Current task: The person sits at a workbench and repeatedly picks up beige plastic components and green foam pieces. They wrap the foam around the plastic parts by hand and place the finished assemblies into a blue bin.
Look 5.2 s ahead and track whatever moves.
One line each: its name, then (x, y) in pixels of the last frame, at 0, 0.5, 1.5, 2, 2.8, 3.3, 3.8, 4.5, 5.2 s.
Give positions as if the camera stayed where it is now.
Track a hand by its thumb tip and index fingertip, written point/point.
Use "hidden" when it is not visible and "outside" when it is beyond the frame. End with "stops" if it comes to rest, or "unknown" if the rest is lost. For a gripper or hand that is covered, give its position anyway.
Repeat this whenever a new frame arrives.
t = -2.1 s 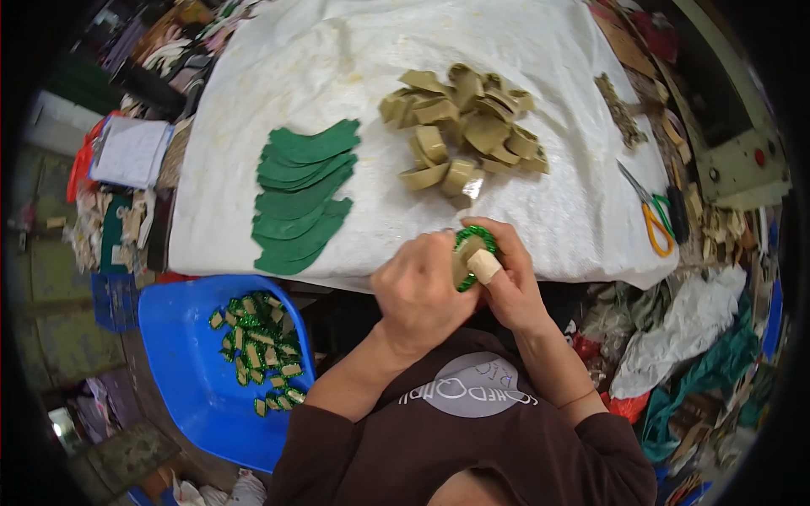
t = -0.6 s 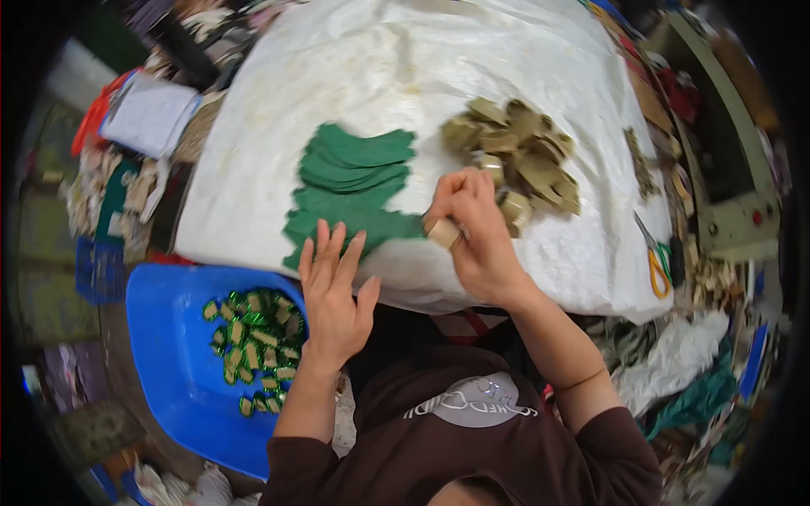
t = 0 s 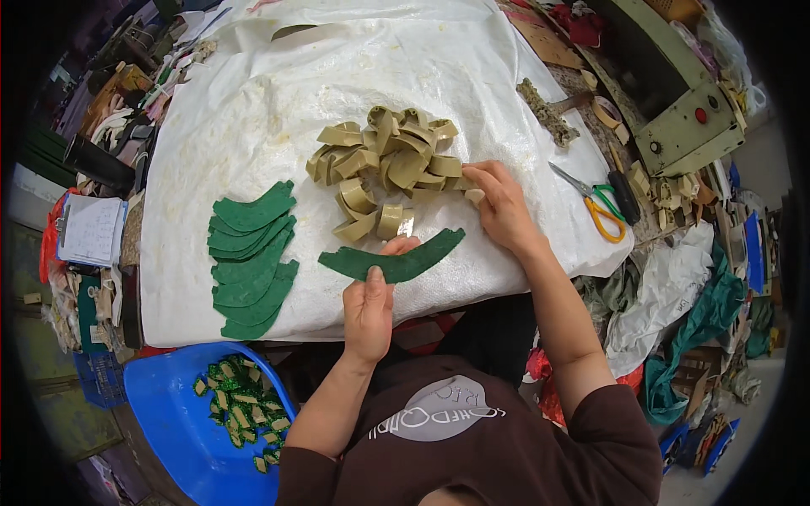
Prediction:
curved green foam piece: (394, 266) (394, 266) (376, 292) (387, 298) (401, 272) (402, 309) (386, 268) (417, 294) (420, 304)
beige plastic heel: (462, 185) (489, 190) (419, 303) (418, 307) (403, 284) (422, 310) (380, 294) (420, 309) (416, 327)
left hand: (375, 267)/(404, 241) (381, 268)/(404, 240) (364, 297)/(393, 270) (376, 319)/(391, 277) (391, 306)/(390, 281) (416, 312)/(400, 308) (382, 313)/(379, 314) (414, 325)/(416, 325) (414, 333)/(413, 338)
right hand: (487, 197)/(463, 171) (509, 194)/(492, 176) (425, 298)/(428, 287) (422, 294)/(427, 284) (427, 301)/(411, 288) (427, 326)/(412, 310) (427, 330)/(410, 304) (459, 294)/(434, 290) (427, 323)/(405, 279)

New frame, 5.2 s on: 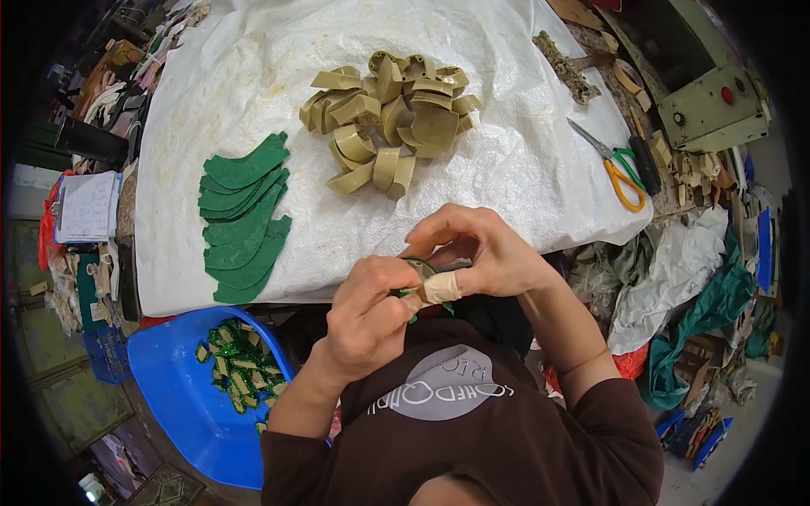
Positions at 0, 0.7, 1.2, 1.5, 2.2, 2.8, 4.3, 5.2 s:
curved green foam piece: (421, 264) (421, 245) (390, 266) (413, 251) (404, 247) (376, 264) (396, 280) (400, 234)
beige plastic heel: (416, 290) (409, 263) (402, 277) (421, 246) (411, 245) (381, 263) (414, 302) (408, 260)
left hand: (415, 297)/(412, 303) (410, 263)/(391, 259) (417, 299)/(397, 285) (207, 264)/(184, 240) (147, 268)/(123, 260) (377, 288)/(360, 249) (388, 295)/(382, 220) (376, 248)/(375, 194)
right hand: (429, 285)/(406, 236) (424, 262)/(420, 241) (416, 308)/(413, 266) (440, 266)/(443, 239) (431, 252)/(430, 227) (407, 270)/(405, 246) (402, 281)/(380, 268) (421, 262)/(392, 209)

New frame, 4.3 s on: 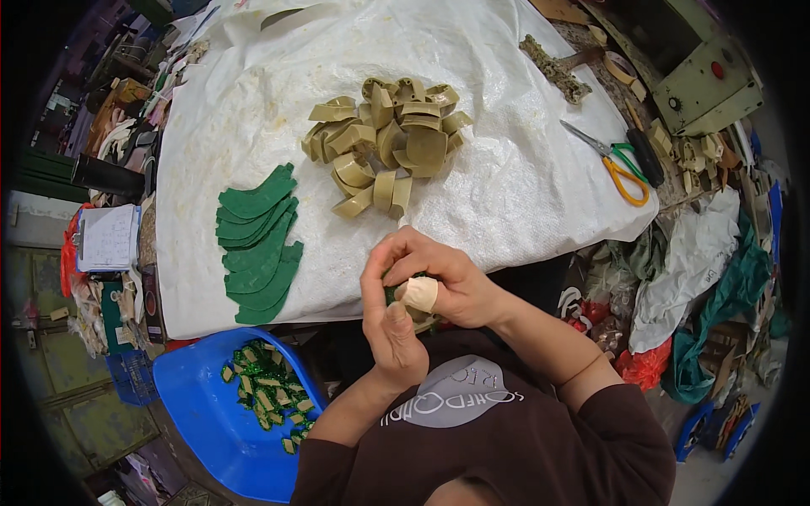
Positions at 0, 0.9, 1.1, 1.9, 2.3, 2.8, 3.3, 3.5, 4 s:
curved green foam piece: (397, 293) (398, 252) (383, 251) (410, 315) (407, 263) (404, 244) (380, 258) (303, 289) (249, 357)
beige plastic heel: (415, 314) (406, 275) (397, 273) (416, 297) (412, 289) (404, 276) (387, 280) (311, 302) (251, 359)
left hand: (388, 308)/(382, 239) (375, 266)/(373, 216) (377, 293)/(354, 215) (417, 316)/(409, 267) (437, 298)/(394, 272) (431, 276)/(386, 272) (402, 285)/(355, 277) (333, 305)/(287, 296) (251, 343)/(243, 341)
right hand: (403, 295)/(382, 284) (417, 276)/(389, 229) (421, 263)/(420, 224) (423, 267)/(430, 267) (440, 238)/(411, 248) (429, 234)/(395, 243) (386, 285)/(374, 236) (346, 287)/(320, 257) (310, 245)/(290, 236)

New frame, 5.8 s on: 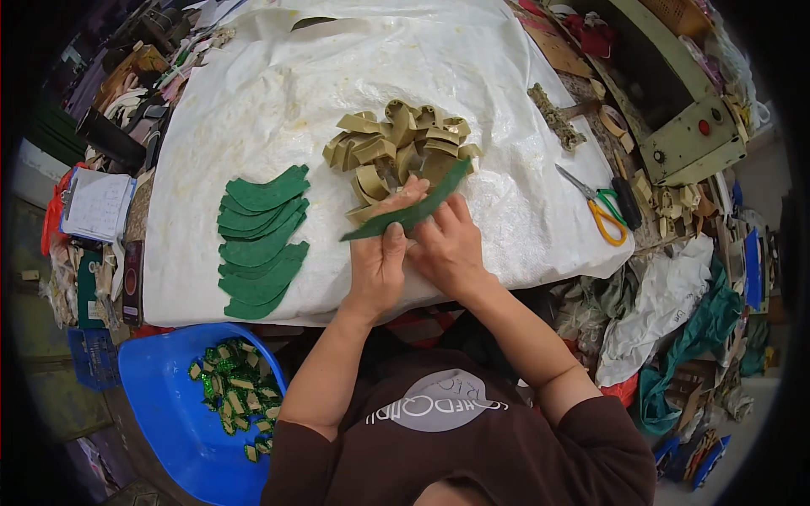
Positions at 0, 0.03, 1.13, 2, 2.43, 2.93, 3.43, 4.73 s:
curved green foam piece: (413, 213) (411, 211) (434, 199) (450, 192) (372, 208) (380, 259) (389, 272) (437, 271)
beige plastic heel: hidden hidden (454, 219) (480, 237) (474, 225) (451, 284) (431, 291) (443, 273)
left hand: (394, 226)/(414, 193) (403, 221)/(420, 189) (428, 212)/(446, 185) (436, 215)/(439, 190) (371, 210)/(380, 180) (362, 261)/(382, 236) (380, 284)/(407, 253) (419, 286)/(422, 254)
right hand: (414, 236)/(411, 201) (415, 237)/(412, 202) (441, 231)/(441, 203) (463, 253)/(487, 214) (482, 247)/(471, 210) (457, 285)/(467, 255) (439, 281)/(442, 271) (455, 275)/(451, 262)

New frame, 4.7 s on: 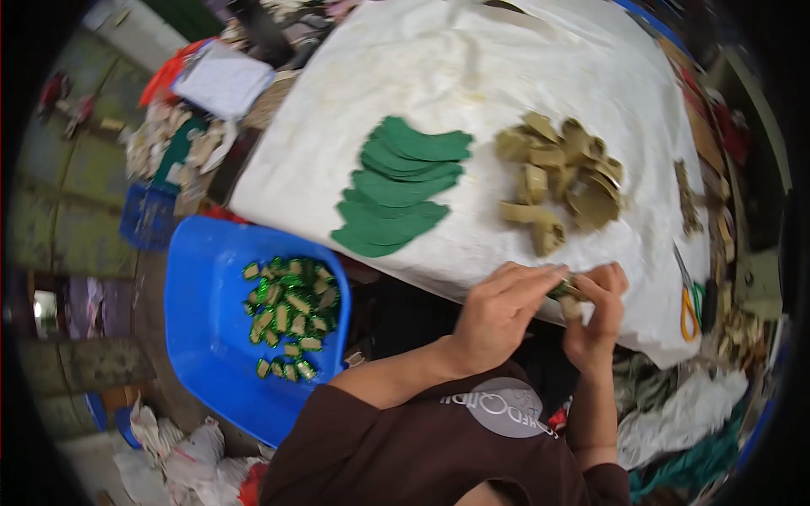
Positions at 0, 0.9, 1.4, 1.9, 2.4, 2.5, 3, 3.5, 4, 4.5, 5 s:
curved green foam piece: (561, 286) (539, 275) (527, 265) (534, 296) (547, 305) (550, 311) (546, 294) (520, 299) (569, 308) (555, 320) (533, 312)
beige plastic heel: (566, 290) (545, 287) (514, 291) (533, 314) (533, 317) (535, 325) (532, 298) (527, 300) (558, 312) (562, 333) (543, 330)
left hand: (540, 292)/(560, 265) (530, 302)/(539, 296) (501, 305)/(501, 300) (520, 325)/(522, 327) (518, 318)/(527, 315) (522, 326)/(529, 328) (529, 307)/(519, 290) (526, 304)/(515, 290) (528, 320)/(541, 319) (559, 321)/(562, 260) (534, 313)/(538, 251)
right hand: (567, 296)/(576, 283) (545, 300)/(559, 285) (562, 289)/(542, 276) (560, 321)/(540, 296) (549, 313)/(542, 272) (547, 334)/(542, 281) (556, 311)/(557, 267) (535, 308)/(547, 299) (563, 336)/(587, 282) (550, 353)/(599, 292) (545, 298)/(522, 292)

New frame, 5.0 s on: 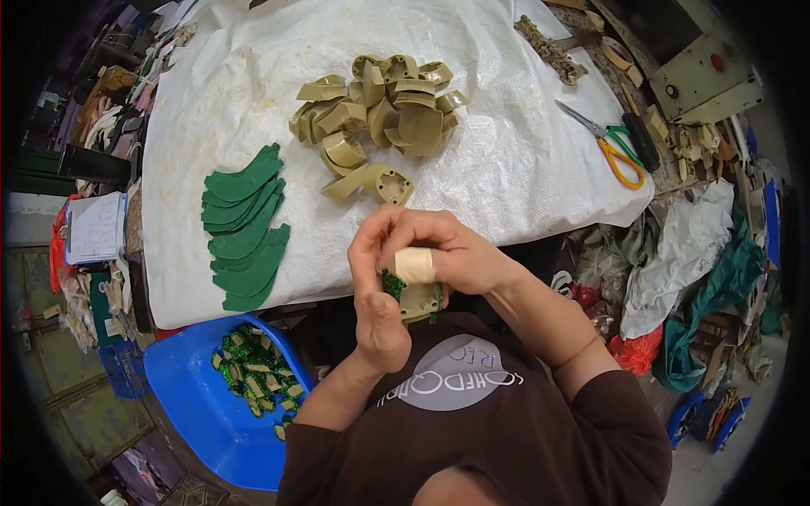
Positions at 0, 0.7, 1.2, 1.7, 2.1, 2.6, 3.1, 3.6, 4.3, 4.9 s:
curved green foam piece: (394, 286) (365, 249) (405, 244) (391, 299) (397, 249) (394, 234) (371, 237) hidden hidden hidden
beige plastic heel: (416, 297) (387, 269) (393, 250) (396, 279) (403, 278) (396, 265) (377, 264) hidden hidden hidden
curved green foam piece: (258, 273) (258, 273) (258, 273) (258, 273) (258, 273) (258, 273) (258, 273) (258, 273) (239, 217) (235, 242)
left hand: (376, 297)/(376, 217) (334, 270)/(346, 213) (419, 278)/(383, 225) (400, 299)/(388, 242) (420, 281)/(376, 265) (422, 267)/(368, 259) (400, 270)/(346, 259) (242, 352)/(215, 351) (268, 300)/(261, 291) (286, 292)/(275, 278)
right hand: (395, 267)/(376, 270) (396, 257)/(368, 223) (408, 263)/(400, 222) (411, 260)/(414, 244) (428, 237)/(398, 240) (414, 250)/(385, 225) (388, 268)/(364, 226) (298, 263)/(275, 249) (300, 223)/(273, 221) (295, 232)/(271, 236)

